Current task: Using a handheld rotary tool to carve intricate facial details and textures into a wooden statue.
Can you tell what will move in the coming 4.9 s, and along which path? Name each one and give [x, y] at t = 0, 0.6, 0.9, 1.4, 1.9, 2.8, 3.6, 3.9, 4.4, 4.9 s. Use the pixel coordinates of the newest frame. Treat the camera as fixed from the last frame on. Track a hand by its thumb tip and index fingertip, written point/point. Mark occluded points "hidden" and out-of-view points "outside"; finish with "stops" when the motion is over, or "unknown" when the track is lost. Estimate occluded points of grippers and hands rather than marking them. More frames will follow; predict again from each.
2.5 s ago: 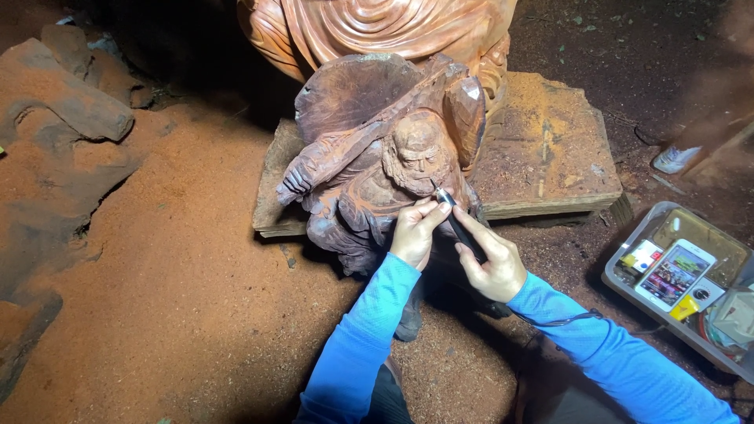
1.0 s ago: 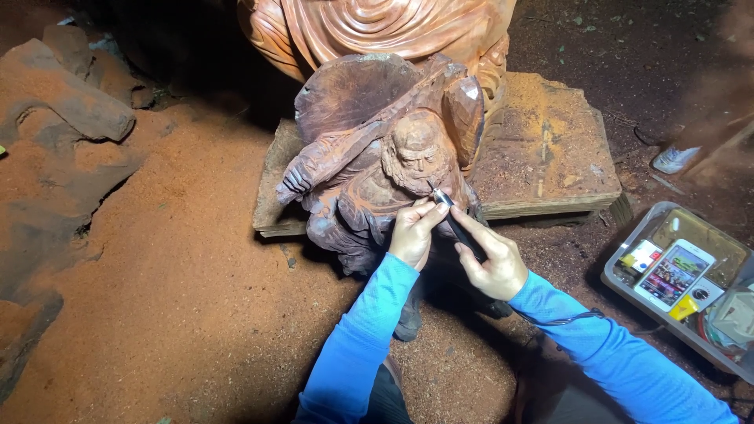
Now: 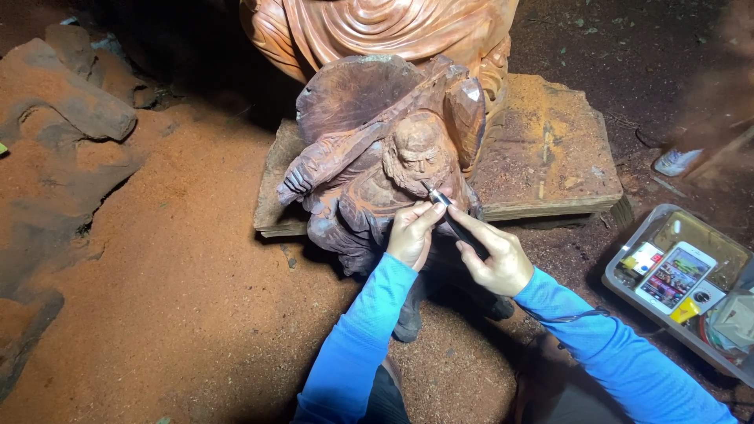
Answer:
black handheld rotary carving tool: [458, 226] [459, 227] [460, 226] [462, 227] [467, 228] [474, 227] [469, 233] [465, 229] stops
right hand: [459, 241]/[448, 213] [460, 241]/[446, 212] [460, 241]/[446, 211] [463, 241]/[450, 211] [467, 242]/[456, 213] [475, 242]/[464, 214] [466, 250]/[464, 214] [466, 244]/[459, 209] stops

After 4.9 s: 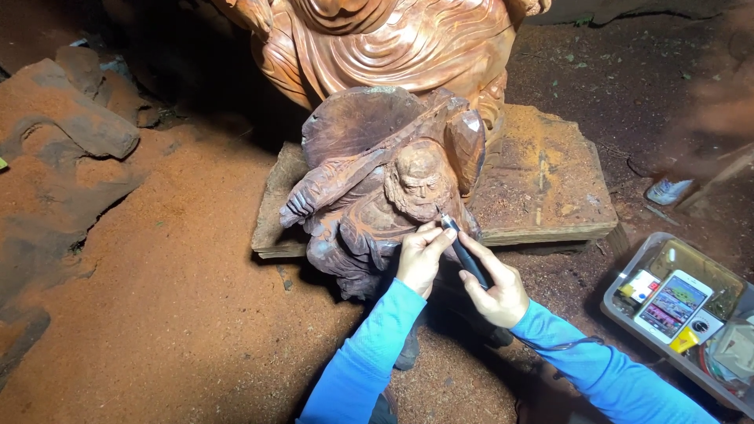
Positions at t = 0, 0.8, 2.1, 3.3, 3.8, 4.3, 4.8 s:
black handheld rotary carving tool: [467, 252] [471, 256] [446, 266] stops
left hand: [454, 231]/[458, 234] [458, 238]/[461, 240] [439, 233]/[441, 235] stops
right hand: [463, 270]/[460, 236] [472, 276]/[464, 242] [443, 285]/[442, 245] [446, 284]/[445, 246] stops

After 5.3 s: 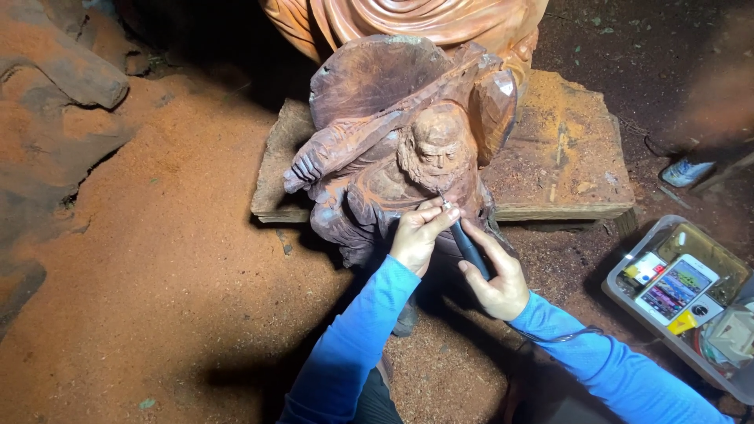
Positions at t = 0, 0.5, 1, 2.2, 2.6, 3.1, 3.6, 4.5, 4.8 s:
black handheld rotary carving tool: [465, 245] [469, 245] [500, 221] [486, 196] [495, 198] [603, 169] [558, 167] [571, 164] [577, 168]
left hand: [460, 211]/[460, 209] [462, 211]/[465, 208] [497, 212]/[504, 205] [484, 184]/[490, 189] [490, 190]/[498, 193] [456, 268]/[442, 277] [372, 307]/[371, 298] [310, 320]/[308, 315] [394, 262]/[397, 253]
right hand: [461, 262]/[464, 224] [463, 262]/[467, 222] [496, 240]/[498, 203] [485, 216]/[486, 180] [492, 218]/[501, 181] [585, 182]/[599, 176] [545, 188]/[556, 188] [559, 173]/[574, 166] [569, 187]/[575, 165]

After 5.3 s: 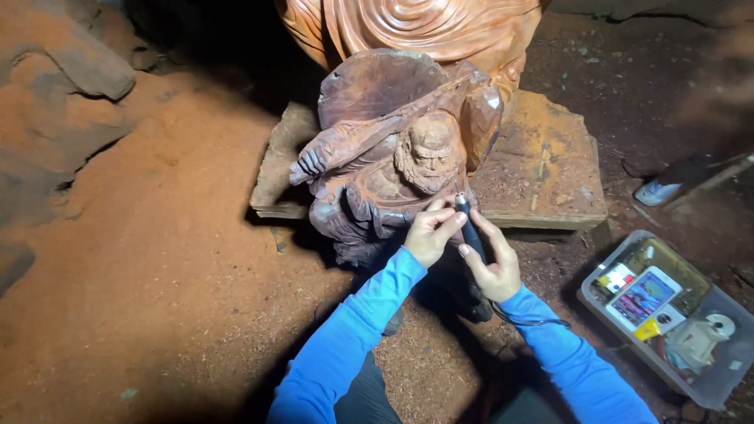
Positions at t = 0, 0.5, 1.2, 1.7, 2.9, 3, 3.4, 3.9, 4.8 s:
black handheld rotary carving tool: [470, 232] [463, 217] [460, 219] [454, 234] [440, 227] stops
left hand: [468, 212]/[468, 226] [458, 203]/[458, 218] [456, 204]/[459, 215] [451, 216]/[457, 211] [442, 205]/[443, 209] [437, 204]/[442, 205] [440, 206]/[442, 211] [440, 208]/[442, 212] [437, 205]/[442, 200]
right hand: [464, 245]/[474, 212] [456, 230]/[464, 201] [455, 230]/[463, 201] [452, 250]/[456, 216] [439, 250]/[441, 208] [437, 248]/[439, 206] [440, 251]/[441, 211] [441, 252]/[444, 211] [435, 248]/[436, 207]

